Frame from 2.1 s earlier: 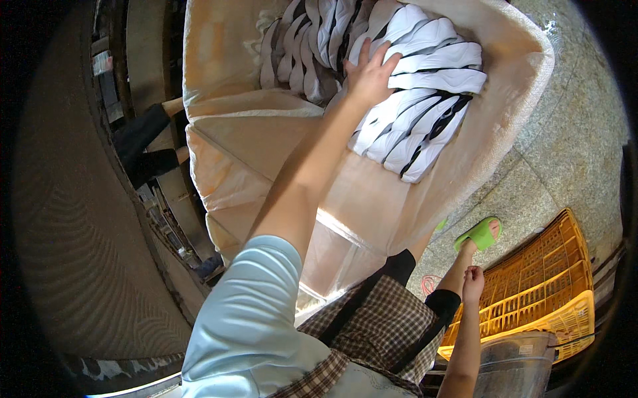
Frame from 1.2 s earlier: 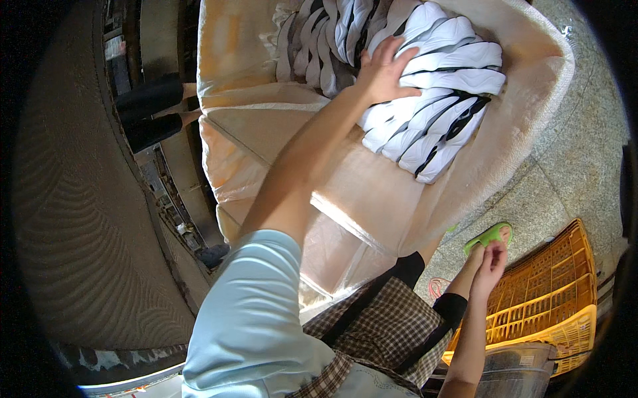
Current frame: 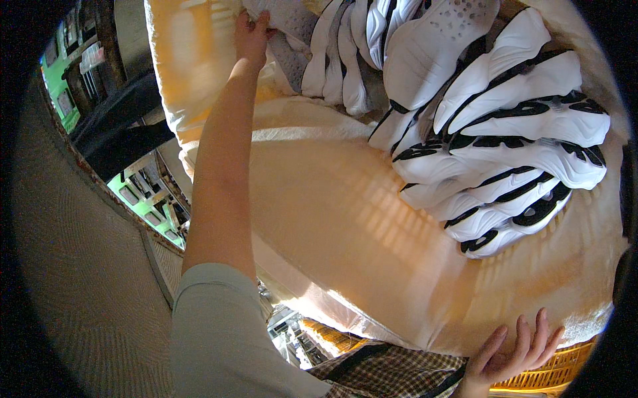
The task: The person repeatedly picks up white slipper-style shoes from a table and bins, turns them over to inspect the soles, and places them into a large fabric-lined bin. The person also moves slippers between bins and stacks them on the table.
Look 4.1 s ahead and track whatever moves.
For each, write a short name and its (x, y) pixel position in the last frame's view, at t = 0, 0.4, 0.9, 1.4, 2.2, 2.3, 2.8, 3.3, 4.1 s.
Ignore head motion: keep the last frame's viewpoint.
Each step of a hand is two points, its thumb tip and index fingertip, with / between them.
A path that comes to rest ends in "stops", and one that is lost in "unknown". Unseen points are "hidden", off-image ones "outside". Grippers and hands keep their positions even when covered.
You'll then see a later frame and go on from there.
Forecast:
white perforated soles: (287, 25) (286, 26) (308, 37) (335, 69) (320, 75) (320, 73) (320, 70) (308, 66) (308, 66)
left hand: (267, 13)/(260, 9) (271, 15)/(256, 12) (312, 22)/(285, 17) (333, 65)/(296, 33) (328, 65)/(296, 32) (322, 65)/(292, 32) (313, 65)/(291, 36) (290, 71)/(285, 57) (476, 142)/(471, 119)
right hand: (511, 330)/(528, 319) (512, 331)/(526, 320) (513, 327)/(526, 318) (519, 329)/(531, 318) (519, 331)/(532, 319) (520, 331)/(533, 320) (520, 329)/(531, 319) (519, 328)/(529, 319) (504, 312)/(511, 306)

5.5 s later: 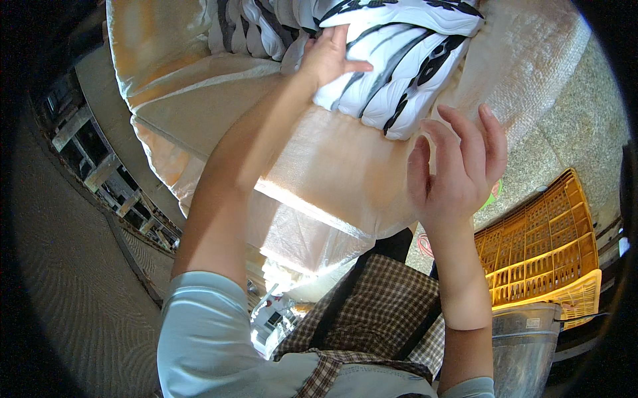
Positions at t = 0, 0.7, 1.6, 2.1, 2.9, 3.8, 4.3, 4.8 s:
bunch of white soles with black tread: (367, 70) (368, 65) (359, 65) (364, 68) (359, 69) (351, 136) outside hidden
left hand: (368, 60)/(349, 15) (385, 81)/(350, 22) (419, 76)/(407, 26) (402, 41)/(413, 18) (429, 56)/(435, 35) (313, 179)/(296, 168) outside unknown
right hand: (427, 141)/(430, 128) (431, 141)/(431, 124) (428, 144)/(428, 128) (428, 144)/(430, 130) (427, 142)/(431, 128) (461, 210)/(474, 190) (551, 213)/(498, 177) unknown

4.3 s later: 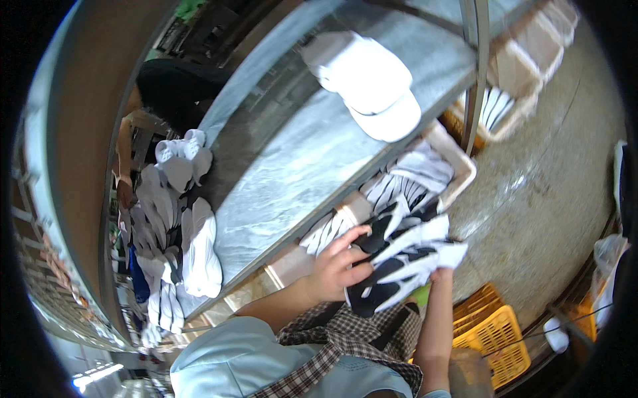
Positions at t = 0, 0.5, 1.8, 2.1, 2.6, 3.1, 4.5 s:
bunch of white soles with black tread: (401, 257) (391, 244) (279, 155) (279, 155) (283, 132) (283, 134) (228, 179)
stack of white soles: (174, 161) (174, 161) (230, 168) (232, 203) (259, 194) (257, 196) (184, 255)
left hand: (369, 279)/(370, 265) (334, 276)/(316, 257) (180, 138)/(192, 133) (216, 155)/(232, 141) (254, 187)/(263, 170) (261, 175)/(257, 160) (203, 180)/(188, 165)
right hand: (457, 238)/(438, 228) (444, 202)/(417, 182) (356, 152)/(359, 160) (384, 111)/(372, 140) (327, 135)/(354, 126) (294, 108)/(308, 119) (308, 159)/(311, 154)

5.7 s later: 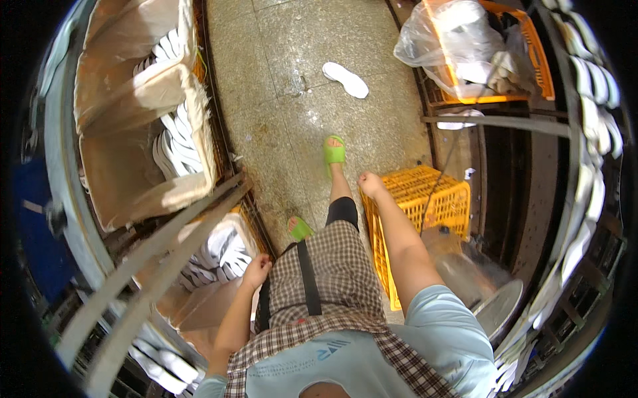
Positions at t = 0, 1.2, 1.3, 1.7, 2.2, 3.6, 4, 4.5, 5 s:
white sole with black tread: (346, 80) (322, 76) (291, 99) (225, 120) (202, 261) hidden hidden hidden hidden
stack of white black-tipped soles: hidden hidden hidden hidden hidden (235, 264) (235, 264) (225, 223) (220, 238)
left hand: (270, 264)/(267, 259) (294, 138)/(276, 126) (278, 102)/(265, 98) (201, 119)/(210, 104) (229, 269)/(204, 262) outside (342, 306)/(343, 306) (340, 212)/(341, 214) (320, 229)/(322, 228)
right hand: (359, 180)/(363, 180) (340, 97)/(352, 97) (323, 126)/(319, 118) (294, 189)/(275, 191) (181, 287)/(151, 273) (258, 358)/(254, 357) (255, 250)/(253, 245) (231, 231)/(217, 216) (222, 242)/(214, 240)

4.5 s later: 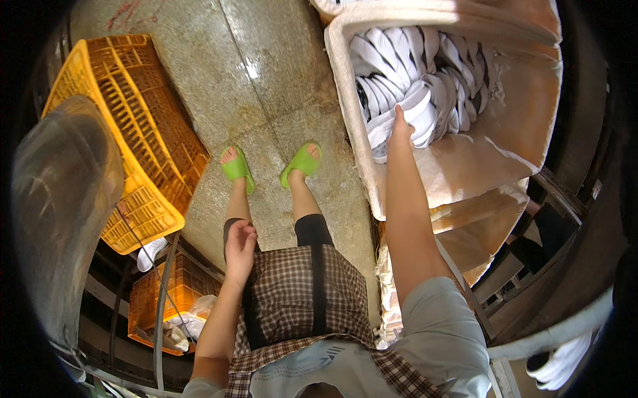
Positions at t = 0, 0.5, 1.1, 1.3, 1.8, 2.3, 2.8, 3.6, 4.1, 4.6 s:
stack of white black-tipped soles: (401, 119) (418, 130) (263, 186) (250, 191) (250, 184) (249, 185) (249, 186) (244, 167) outside hidden
stack of white black-tipped soles: (431, 104) (431, 104) (417, 105) (412, 114) (423, 112) (467, 110) (448, 112) (454, 100) (433, 224) (484, 252)
left hand: (253, 233)/(247, 223) (273, 211)/(268, 200) (257, 192)/(255, 172) (245, 197)/(245, 185) (243, 190)/(243, 179) (243, 190)/(242, 182) (243, 191)/(244, 183) (218, 170)/(222, 153) unknown
right hand: (397, 114)/(408, 134) (418, 134)/(427, 133) (400, 107)/(403, 102) (413, 112)/(427, 119) (415, 117)/(435, 119) (463, 115)/(472, 112) (444, 114)/(455, 108) (457, 119)/(465, 114) (491, 362)/(468, 303) outside/(499, 362)

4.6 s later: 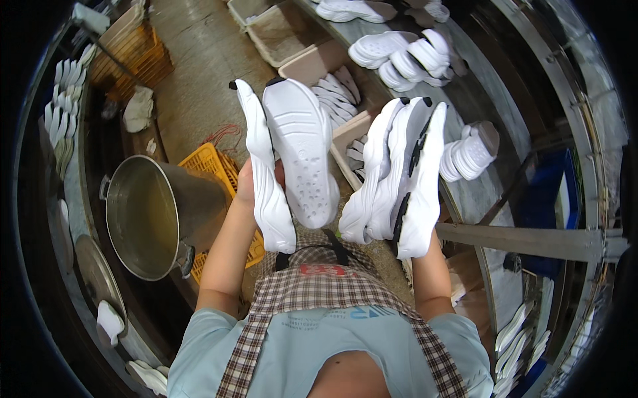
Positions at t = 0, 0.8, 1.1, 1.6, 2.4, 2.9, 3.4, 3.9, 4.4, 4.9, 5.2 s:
stack of white black-tipped soles: (287, 161) (308, 170) (310, 194) (264, 182) (443, 118) stops
stack of white black-tipped soles: (397, 177) (408, 198) (345, 196) (346, 207) (404, 242) (386, 211) (381, 209) (389, 230) (349, 205) (334, 204) (365, 174)
left hand: (257, 148)/(285, 134) (280, 152)/(310, 145) (300, 169)/(331, 176) (255, 177)/(266, 174) (434, 94)/(421, 83) (382, 218)/(364, 188) (381, 215)/(362, 168) (459, 181)/(473, 165) (333, 260)/(331, 239) (340, 259)/(339, 241) (349, 246)/(343, 216)
right hand: (416, 189)/(387, 173) (423, 213)/(411, 190) (356, 211)/(362, 188) (355, 216)/(350, 204) (410, 248)/(399, 237) (394, 220)/(386, 205) (399, 203)/(374, 197) (404, 218)/(383, 217) (365, 209)/(356, 206) (337, 209)/(332, 207) (366, 181)/(363, 177)

